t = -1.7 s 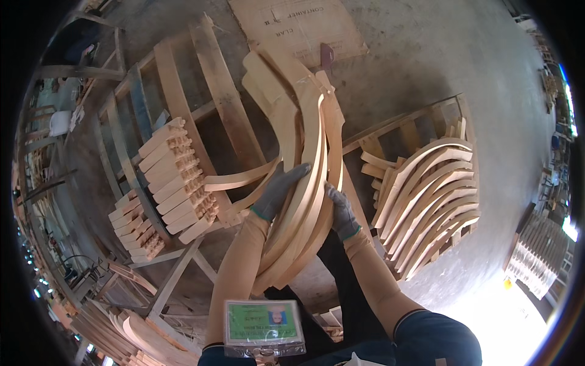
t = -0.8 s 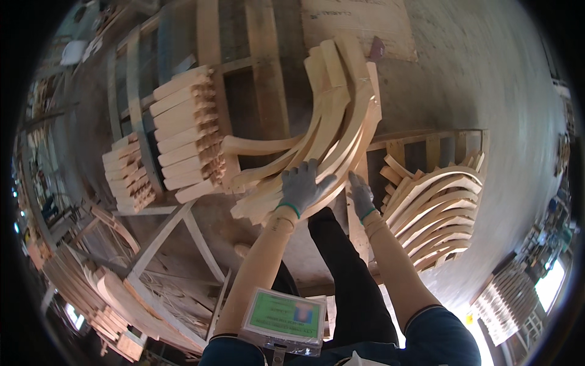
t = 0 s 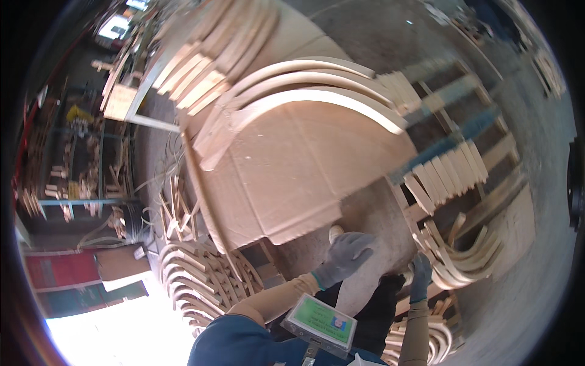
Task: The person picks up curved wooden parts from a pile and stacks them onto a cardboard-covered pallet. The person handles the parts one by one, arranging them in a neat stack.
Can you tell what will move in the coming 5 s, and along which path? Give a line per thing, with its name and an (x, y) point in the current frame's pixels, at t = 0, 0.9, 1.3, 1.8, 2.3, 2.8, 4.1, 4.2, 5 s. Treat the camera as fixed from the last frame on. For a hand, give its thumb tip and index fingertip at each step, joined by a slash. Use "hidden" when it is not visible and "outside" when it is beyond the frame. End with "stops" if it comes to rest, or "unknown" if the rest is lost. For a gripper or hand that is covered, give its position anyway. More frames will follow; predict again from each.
bundle of three curved wooden parts: (292, 81) (292, 81) (288, 70) (312, 150) (399, 237) (475, 297) (454, 292) stops
left hand: (369, 251)/(369, 236) (238, 189)/(220, 180) (281, 120)/(296, 118) (285, 154)/(310, 148) (376, 234)/(396, 229) (461, 294)/(458, 294) (447, 293)/(446, 288) (448, 292)/(447, 287) (426, 286)/(431, 281)
right hand: (419, 259)/(419, 252) (379, 118)/(379, 96) (344, 100)/(334, 65) (323, 207)/(347, 170) (361, 293)/(399, 282) (436, 312)/(428, 313) (424, 287)/(422, 287) (427, 285)/(423, 285) (389, 324)/(385, 323)

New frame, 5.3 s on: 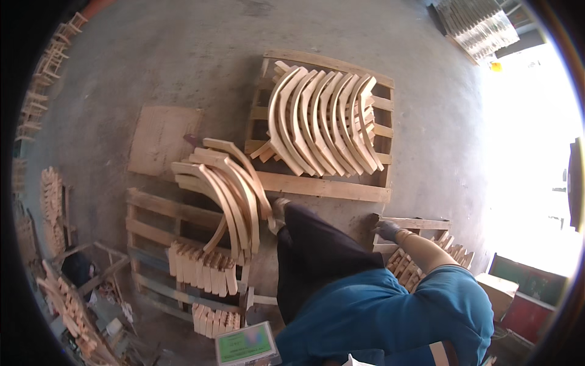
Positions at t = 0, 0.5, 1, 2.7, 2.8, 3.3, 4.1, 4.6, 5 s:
left hand: (260, 300)/(255, 299) (293, 316)/(289, 316) (355, 318)/(348, 319) (338, 362)/(336, 357) (338, 365)/(336, 360) outside outside outside outside
right hand: (372, 233)/(373, 231) (409, 197)/(408, 195) (427, 178)/(430, 178) outside outside outside outside outside (233, 364)/(235, 363)

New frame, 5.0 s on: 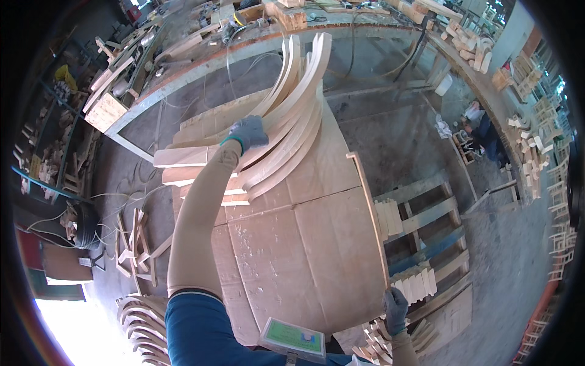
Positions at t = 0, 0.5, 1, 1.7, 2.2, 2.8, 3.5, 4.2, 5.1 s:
thin hooked wooden measuring stick: (376, 224) (403, 192) (261, 275) (238, 325) (273, 304) (285, 290) (269, 296) (273, 295) (271, 271)
curved wooden part: (272, 122) (268, 255) (292, 321) (288, 325) stops
curved wooden part: (277, 131) (275, 240) (285, 287) stops
left hand: (263, 138)/(258, 126) (251, 251)/(256, 230) (279, 322)/(279, 312) (192, 318)/(184, 312) (192, 314)/(193, 309) (192, 312)/(194, 307) (189, 310)/(189, 304) (180, 305)/(182, 301) (185, 290)/(187, 285)
right hand: (388, 293)/(386, 295) (402, 284)/(399, 287) (340, 325)/(341, 317) (296, 333)/(295, 324) (293, 307)/(294, 303) (366, 253)/(362, 248) (374, 257)/(376, 248) (371, 261)/(368, 259) (395, 237)/(393, 226)

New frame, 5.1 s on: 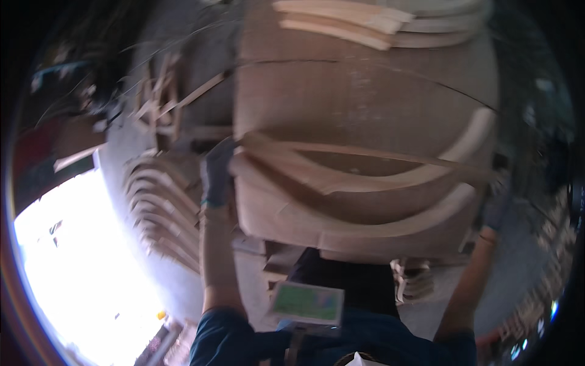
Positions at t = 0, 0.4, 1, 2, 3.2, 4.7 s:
thin hooked wooden measuring stick: (375, 154) (392, 128) (381, 135) outside (387, 93) (420, 114)
curved wooden part: (422, 9) (422, 9) (422, 9) (424, 13) (364, 188) (364, 188)
left hand: (225, 157)/(228, 147) (218, 155)/(223, 150) (215, 157)/(217, 152) (247, 10)/(253, 4) (220, 111)/(223, 105) (209, 125)/(212, 114)
right hand: (491, 181)/(492, 169) (487, 126)/(482, 118) (486, 130)/(482, 126) outside (486, 99)/(485, 91) (523, 140)/(511, 124)

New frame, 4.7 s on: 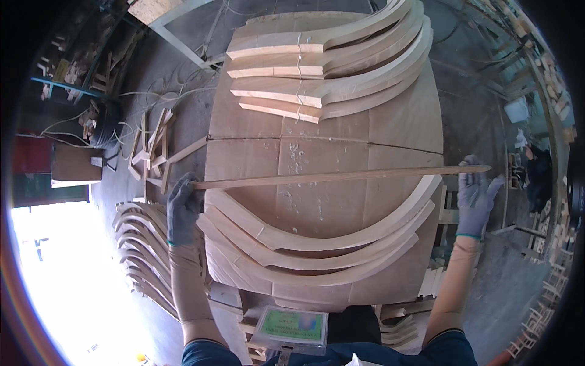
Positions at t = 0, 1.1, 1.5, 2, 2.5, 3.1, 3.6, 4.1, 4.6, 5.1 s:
thin hooked wooden measuring stick: (343, 176) (385, 264) (376, 267) (332, 224) (330, 210) (312, 135) (453, 222) (410, 279) (374, 246) (374, 246)
curved wooden part: (313, 280) (313, 280) (313, 280) (313, 280) (313, 280) (313, 280) (313, 280) (313, 280) (338, 251) (339, 249)
curved wooden part: (320, 263) (320, 263) (320, 263) (320, 263) (320, 263) (320, 263) (320, 263) (320, 263) (320, 263) (355, 248)
curved wooden part: (322, 242) (322, 242) (322, 242) (322, 242) (322, 242) (322, 242) (322, 242) (322, 242) (322, 242) (370, 240)
curved wooden part: (336, 33) (339, 31) (325, 157) (327, 186) (332, 187) (342, 181) (342, 181) (339, 194) (330, 197) (349, 233)
left hand: (190, 183)/(194, 175) (277, 48)/(279, 27) (266, 187)/(262, 164) (207, 206)/(206, 195) (220, 228)/(219, 220) (214, 221)/(219, 216) (270, 195)/(263, 171) (326, 216)/(338, 190) (304, 207)/(314, 195) (303, 220)/(317, 221)
right hand: (488, 176)/(472, 162) (412, 264)/(405, 258) (406, 265)/(400, 259) (347, 219)/(341, 219) (321, 205)/(320, 212) (289, 144)/(288, 155) (458, 214)/(450, 208) (408, 281)/(406, 278) (309, 279)/(315, 267) (299, 281)/(312, 271)

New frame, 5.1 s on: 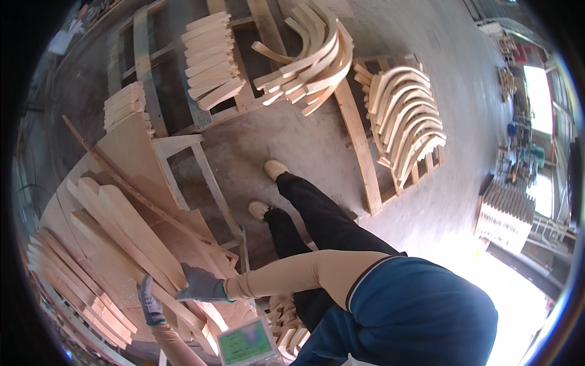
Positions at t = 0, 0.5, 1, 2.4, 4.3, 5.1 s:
curved wooden part: (151, 242) (140, 270) (425, 138) (399, 212) (408, 236) hidden
curved wooden part: (133, 240) (126, 262) (429, 111) (393, 218) (407, 230) hidden
curved wooden part: (117, 235) (110, 246) (437, 90) (393, 220) (408, 221) hidden
curved wooden part: (123, 261) (104, 287) (452, 106) (399, 219) (408, 226) hidden
left hand: (152, 284)/(146, 272) (164, 312)/(156, 301) (385, 161)/(377, 146) (377, 220)/(373, 219) (311, 270)/(294, 257) (256, 337)/(249, 332)
right hand: (176, 294)/(178, 265) (214, 342)/(198, 297) (409, 220)/(397, 186) (386, 211)/(389, 210) (416, 235)/(415, 236) (294, 187)/(297, 185)

